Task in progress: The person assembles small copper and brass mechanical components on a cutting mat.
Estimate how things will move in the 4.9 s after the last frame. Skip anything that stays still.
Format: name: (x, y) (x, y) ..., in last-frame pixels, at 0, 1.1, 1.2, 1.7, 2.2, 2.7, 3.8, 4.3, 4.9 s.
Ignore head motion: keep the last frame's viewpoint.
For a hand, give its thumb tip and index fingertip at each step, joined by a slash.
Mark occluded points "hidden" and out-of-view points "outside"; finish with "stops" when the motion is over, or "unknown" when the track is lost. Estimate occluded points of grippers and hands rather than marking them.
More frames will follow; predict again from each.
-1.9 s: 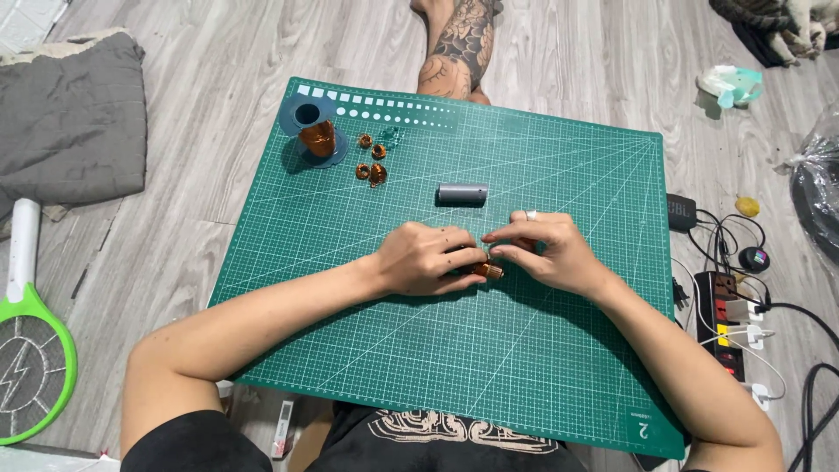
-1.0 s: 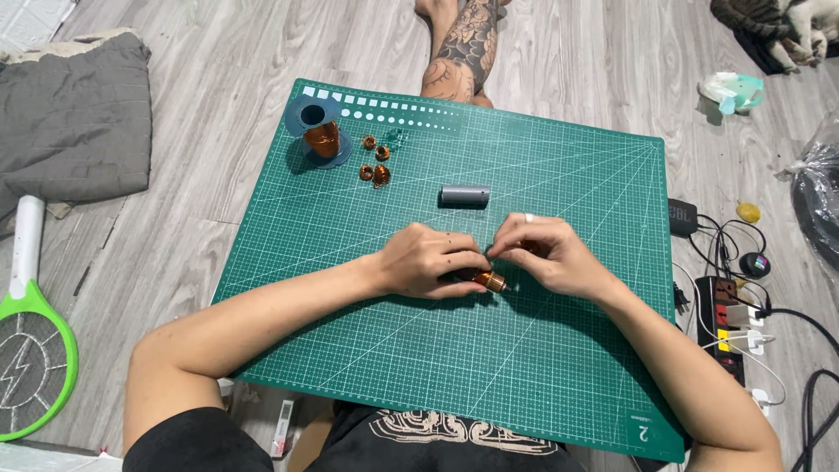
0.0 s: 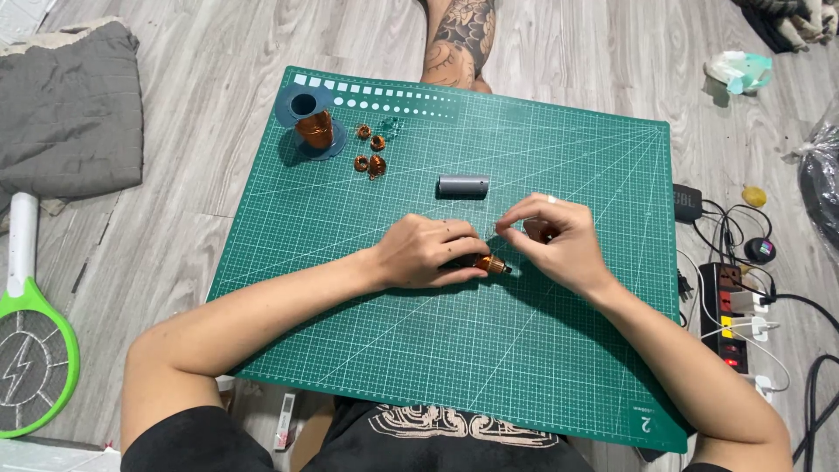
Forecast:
right hand: (507, 230)/(503, 225) (517, 249)/(500, 196) (514, 241)/(503, 197) (507, 222)/(509, 216) (510, 223)/(513, 225) (496, 229)/(515, 230) (509, 246)/(508, 244) (506, 250)/(505, 238) (506, 238)/(503, 227)

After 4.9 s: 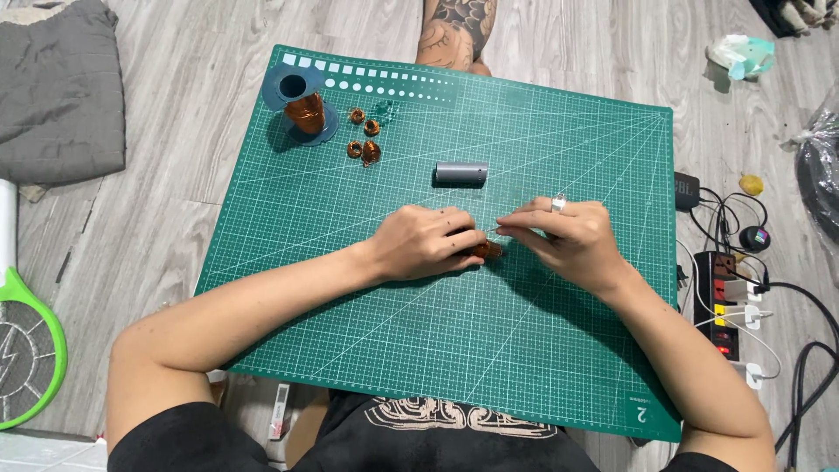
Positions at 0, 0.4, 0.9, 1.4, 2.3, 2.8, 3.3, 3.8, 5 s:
left hand: (479, 266)/(484, 237) (481, 263)/(479, 236) (480, 258)/(474, 231) (479, 259)/(477, 231) (481, 263)/(479, 235) (481, 272)/(492, 224) (481, 273)/(493, 235) (478, 272)/(498, 231) (478, 261)/(476, 221)
right hand: (506, 231)/(503, 219) (514, 227)/(503, 216) (523, 235)/(516, 236) (515, 221)/(507, 218) (514, 230)/(506, 225) (518, 219)/(512, 218) (516, 229)/(509, 222) (518, 237)/(502, 225) (524, 229)/(511, 222)

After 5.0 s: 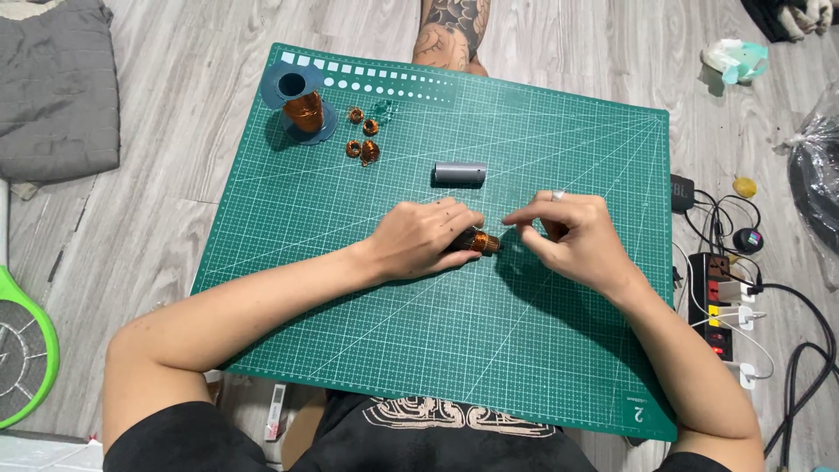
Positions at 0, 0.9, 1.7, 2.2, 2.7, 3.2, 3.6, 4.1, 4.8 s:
small copper wire coil: (554, 231) hidden hidden hidden hidden (554, 254) hidden hidden hidden
left hand: (477, 259)/(475, 220) (478, 258)/(474, 219) (478, 260)/(471, 235) (475, 266)/(474, 233) (472, 265)/(474, 223) (475, 261)/(476, 219) (473, 271)/(482, 226) (469, 267)/(493, 243) (468, 255)/(484, 229)
right hand: (523, 227)/(510, 221) (508, 242)/(509, 234) (512, 239)/(508, 231) (519, 230)/(520, 239) (530, 245)/(512, 250) (530, 273)/(508, 257) (514, 240)/(501, 233) (505, 228)/(500, 219) (501, 215)/(503, 217)

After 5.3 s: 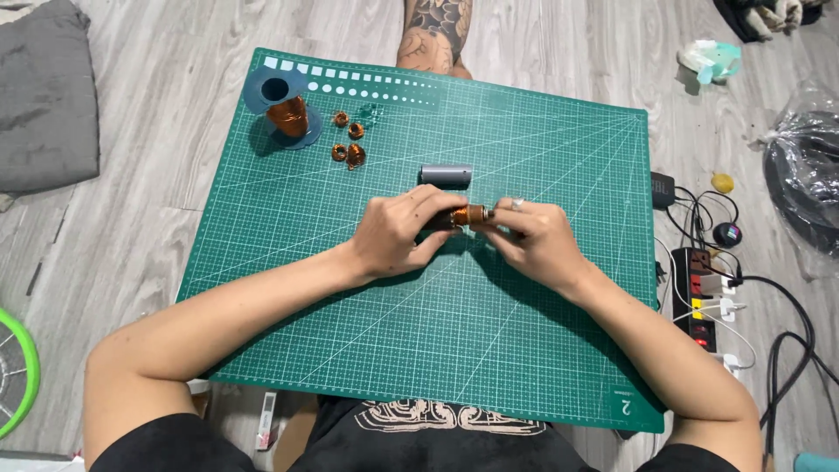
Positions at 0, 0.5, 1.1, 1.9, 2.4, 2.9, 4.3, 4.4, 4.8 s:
dark motor armature with copper windings: (460, 216) (456, 207) (469, 243) (468, 241) (464, 215) (467, 233) (470, 240) (476, 242) (469, 219)
left hand: (453, 235)/(461, 199) (454, 226)/(455, 190) (461, 258)/(482, 226) (451, 251)/(477, 220) (452, 232)/(471, 196) (459, 253)/(480, 223) (462, 255)/(484, 221) (461, 259)/(483, 224) (454, 235)/(471, 200)
right hand: (480, 230)/(476, 217) (467, 264)/(466, 254) (491, 214)/(485, 207) (489, 222)/(482, 216) (471, 244)/(474, 238) (489, 250)/(482, 250) (489, 236)/(490, 240) (495, 226)/(494, 226) (486, 238)/(480, 228)

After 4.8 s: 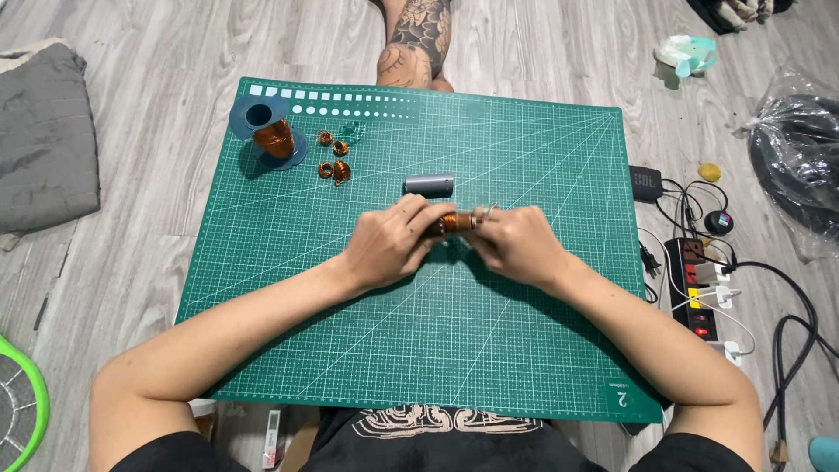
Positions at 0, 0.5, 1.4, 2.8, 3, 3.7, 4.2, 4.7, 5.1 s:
dark motor armature with copper windings: (450, 223) (460, 247) (443, 214) (450, 226) (447, 226) (454, 244) (443, 213) (446, 210) (453, 227)
left hand: (438, 240)/(449, 204) (445, 261)/(464, 227) (427, 231)/(440, 197) (440, 241)/(450, 207) (439, 241)/(449, 207) (441, 254)/(459, 224) (436, 231)/(443, 193) (434, 229)/(446, 194) (437, 239)/(455, 209)
right hand: (469, 240)/(463, 230) (481, 221)/(480, 218) (455, 266)/(460, 263) (476, 233)/(473, 234) (478, 228)/(465, 218) (468, 236)/(461, 232) (459, 246)/(452, 234) (472, 247)/(464, 239) (468, 250)/(464, 241)

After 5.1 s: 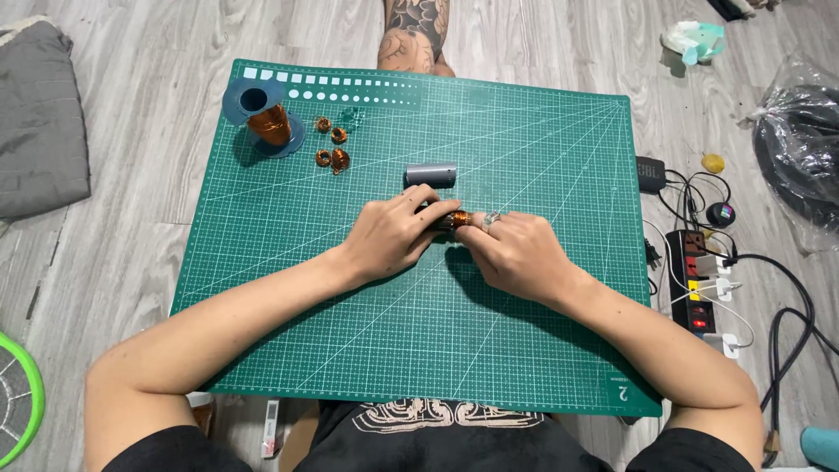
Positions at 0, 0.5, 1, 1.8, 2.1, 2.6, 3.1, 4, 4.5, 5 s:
dark motor armature with copper windings: (454, 220) (452, 225) (461, 235) (452, 218) (441, 202) (454, 221) (461, 242) (465, 259) stops
left hand: (436, 232)/(456, 202) (442, 239)/(459, 206) (444, 249)/(459, 218) (443, 236)/(451, 200) (435, 220)/(437, 184) (442, 232)/(458, 205) (444, 257)/(459, 227) (441, 258)/(470, 255) (444, 258)/(471, 253) (440, 254)/(469, 244)
right hand: (468, 244)/(465, 234) (473, 241)/(470, 232) (475, 219)/(469, 208) (479, 224)/(467, 212) (475, 246)/(449, 228) (467, 250)/(474, 242) (466, 241)/(475, 230) (475, 245)/(469, 232) (470, 246)/(472, 235) (470, 241)/(469, 227)

